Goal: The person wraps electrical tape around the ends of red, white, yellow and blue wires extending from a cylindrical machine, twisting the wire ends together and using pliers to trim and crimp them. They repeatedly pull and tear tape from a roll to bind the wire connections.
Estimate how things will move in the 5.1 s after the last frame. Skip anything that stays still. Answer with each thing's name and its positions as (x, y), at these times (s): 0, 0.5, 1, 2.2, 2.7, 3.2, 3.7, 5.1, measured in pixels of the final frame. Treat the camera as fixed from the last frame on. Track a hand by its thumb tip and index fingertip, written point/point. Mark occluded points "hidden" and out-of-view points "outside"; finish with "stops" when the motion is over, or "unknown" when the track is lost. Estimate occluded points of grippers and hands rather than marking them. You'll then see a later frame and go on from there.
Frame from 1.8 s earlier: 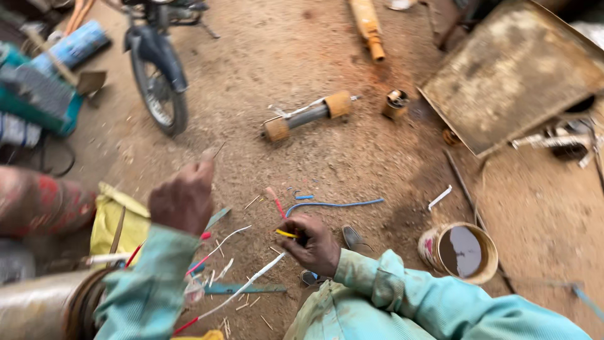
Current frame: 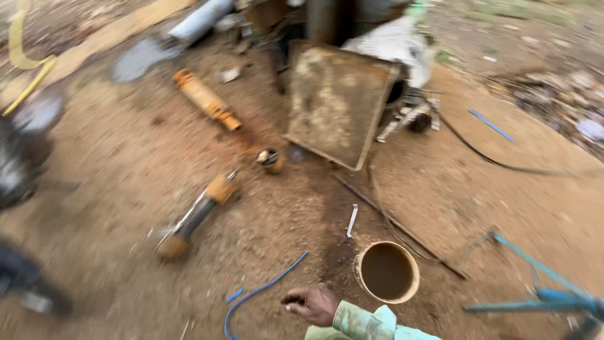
blue-black cable with red and yellow cores: (255, 291) (255, 291) (255, 291) outside outside outside outside outside
right hand: (290, 310)/(287, 303) outside outside outside outside outside outside outside

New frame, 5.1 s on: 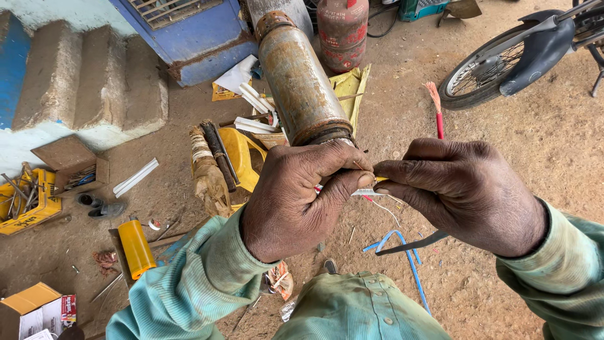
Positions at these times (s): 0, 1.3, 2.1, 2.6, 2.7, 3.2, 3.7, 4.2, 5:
blue-black cable with red and yellow cores: (411, 246) (410, 269) (414, 270) (406, 266) (403, 261) (400, 259) (397, 260) (396, 265) (387, 264)
white lead wire with red sleeve: hidden (363, 164) (373, 169) (379, 171) (378, 170) (375, 171) (385, 168) (382, 173) (379, 174)
white tape-wrapped lead wire: (363, 193) hidden hidden hidden hidden hidden (307, 187) (325, 196) (356, 211)
short copper wire piece: hidden hidden hidden hidden hidden hidden (364, 239) (358, 228) (349, 211)
left hand: (365, 176)/(363, 174) (369, 212)/(363, 201) (357, 205)/(351, 196) (358, 189)/(368, 204) (362, 203)/(360, 181) (361, 219)/(377, 196) (368, 212)/(371, 229) (376, 230)/(381, 205) (345, 228)/(347, 199)
right hand: (389, 194)/(379, 170) (381, 217)/(380, 204) (368, 217)/(368, 208) (401, 218)/(386, 202) (400, 213)/(391, 198) (399, 221)/(385, 206) (421, 242)/(388, 211) (417, 233)/(392, 210) (407, 236)/(386, 216)

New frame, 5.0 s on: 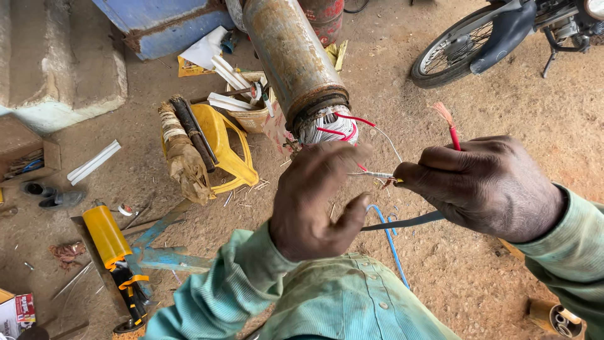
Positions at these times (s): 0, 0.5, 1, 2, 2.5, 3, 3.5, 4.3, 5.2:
blue-black cable with red and yellow cores: (401, 223) (402, 227) (402, 228) (422, 245) (431, 282) (409, 221) (420, 204) (387, 242) (374, 258)
red-handled pliers: (358, 146) (358, 146) (358, 146) hidden hidden (352, 136) (378, 194) (278, 286) (307, 201)
white lead wire with red sleeve: (386, 138) (386, 140) (385, 140) (420, 156) (469, 216) (395, 187) (402, 159) (389, 156) (382, 162)
white tape-wrapped lead wire: (368, 174) (315, 160) (313, 161) (402, 206) (416, 268) (358, 228) (369, 193) (354, 199) (376, 223)
short copper wire piece: (361, 174) hidden hidden (486, 223) (485, 240) (484, 263) (458, 207) (414, 198) (387, 212)
left hand: (364, 188)/(366, 158) (387, 187)/(389, 196) (394, 194)/(392, 201) (331, 196)/(340, 209) (350, 192)/(346, 196) (364, 139)/(361, 141) (375, 193)/(371, 195) (276, 311)/(280, 302) (264, 214)/(288, 168)
right hand: (420, 195)/(400, 176) (428, 205)/(404, 182) (428, 200)/(408, 184) (485, 232)/(474, 212) (555, 315)/(552, 296) (469, 256)/(469, 235) (465, 203)/(462, 191) (432, 209)/(427, 195) (411, 226)/(402, 206)

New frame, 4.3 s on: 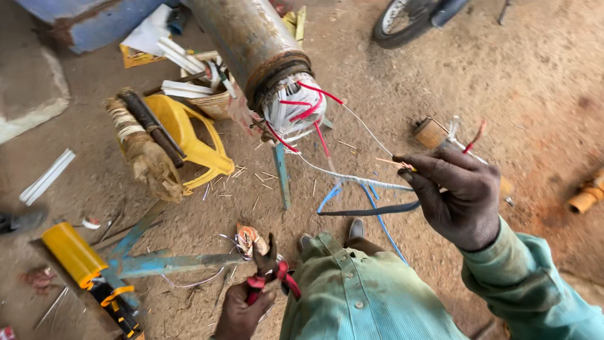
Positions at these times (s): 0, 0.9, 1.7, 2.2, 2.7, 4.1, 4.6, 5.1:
blue-black cable with red and yellow cores: (370, 212) (359, 231) (367, 220) (371, 220) (362, 229) (349, 242) (348, 237) (360, 230)
red-handled pliers: (269, 272) (282, 179) (297, 182) (292, 180) (286, 210) (279, 212) (282, 212) (303, 262)
white lead wire with red sleeve: (361, 121) (354, 129) (358, 124) (360, 125) (358, 129) (346, 131) stops
white tape-wrapped lead wire: (330, 173) (356, 195) (298, 157) (299, 158) (311, 180) (299, 179) (299, 182) (306, 191)
short copper wire piece: (392, 162) (366, 181) (363, 181) (358, 185) hidden (345, 199) (342, 199) (357, 217)
left hand: (271, 296)/(273, 287) (236, 205)/(254, 150) (254, 195)/(277, 146) (242, 192)/(262, 148) (254, 239)/(246, 209) (262, 244)/(238, 187) (252, 238)/(241, 204) (296, 299)/(301, 275)
right hand: (411, 171)/(404, 157) (392, 191)/(380, 173) (391, 195)/(378, 175) (387, 194)/(373, 178) (372, 200)/(368, 190) (367, 196)/(357, 185) (367, 199)/(356, 188) (371, 210)/(359, 205)

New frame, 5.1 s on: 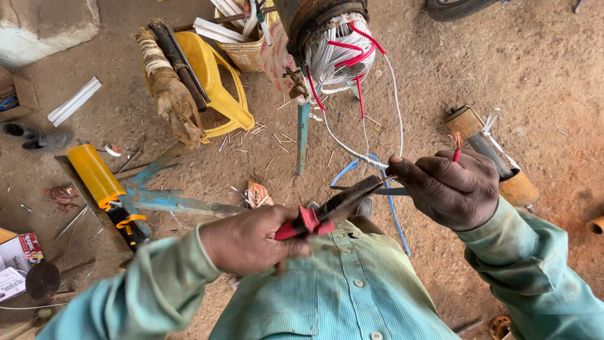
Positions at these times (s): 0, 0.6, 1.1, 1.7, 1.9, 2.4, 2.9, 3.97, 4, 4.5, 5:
blue-black cable with red and yellow cores: (387, 192) (373, 202) (374, 196) (373, 201) (360, 205) (343, 206) (325, 200) (319, 193) (319, 193) (311, 195) (333, 153)
red-handled pliers: (319, 215) (303, 179) (302, 184) (301, 219) (295, 210) (279, 193) (269, 190) (271, 195) (273, 197) (265, 201) (287, 194)
white lead wire with red sleeve: (394, 80) (398, 85) (396, 83) (396, 89) (386, 90) (380, 94) (369, 91) (377, 92) (378, 94) (367, 95) (369, 94)
white tape-wrapped lead wire: (338, 142) (338, 134) (333, 141) (334, 145) (328, 151) (318, 161) (290, 126) (278, 156) (281, 157) (272, 160) (274, 158)
short copper wire piece: (387, 178) (386, 168) (383, 171) (379, 183) (370, 187) (352, 179) (328, 168) (327, 166) (328, 167) (311, 174) hidden
left hand: (308, 247)/(315, 227) (279, 189)/(276, 132) (285, 200)/(275, 175) (293, 256)/(303, 251) (304, 250)/(312, 242) (315, 224)/(322, 197) (305, 224)/(311, 212) (296, 227)/(297, 208) (296, 227)/(296, 209) (292, 233)/(285, 214) (310, 226)/(302, 203)
right hand: (402, 174)/(393, 165) (406, 167)/(401, 152) (399, 171)/(393, 158) (398, 181)/(395, 166) (391, 185)/(389, 167) (368, 179)/(366, 169) (342, 172)/(339, 164) (340, 173)/(333, 162) (341, 173)/(334, 162) (324, 181)/(317, 171) (320, 186)/(316, 171)

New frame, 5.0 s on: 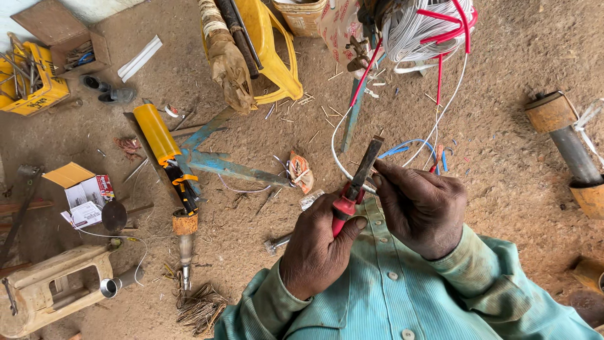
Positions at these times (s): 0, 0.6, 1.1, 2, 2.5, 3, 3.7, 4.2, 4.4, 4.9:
blue-black cable with red and yellow cores: (401, 146) (407, 146) (417, 185) (472, 171) (460, 169) (459, 167) (475, 195) (503, 123) (500, 190) (490, 188)
red-handled pliers: (351, 194) (357, 193) (343, 191) (437, 31) (448, 31) (468, 31) stops
white lead wire with red sleeve: (460, 80) (462, 81) (497, 70) (475, 99) (474, 96) (480, 98) (462, 79) (458, 88) stops
white tape-wrapped lead wire: (333, 144) (338, 150) (375, 147) (413, 162) (399, 156) (400, 148) (389, 125) (394, 122) (404, 117) (405, 116)
short copper wire piece: hidden hidden hidden (515, 204) (524, 196) (533, 188) (506, 193) hidden hidden hidden
left hand: (362, 221)/(357, 195) (371, 202)/(363, 188) (361, 199)/(360, 198) (447, 45)/(433, 60) (445, 46)/(436, 39) (340, 109)/(342, 108) (501, 186)/(499, 177) (491, 181)/(488, 175) (487, 180)/(490, 174) (484, 182)/(485, 175)
right hand: (380, 180)/(378, 163) (386, 184)/(382, 173) (437, 185)/(431, 171) (515, 202)/(519, 182) (512, 193)/(505, 170) (535, 189)/(520, 176) (514, 212)/(496, 191) (489, 195)/(491, 198) (499, 206)/(517, 183) (503, 192)/(514, 184)

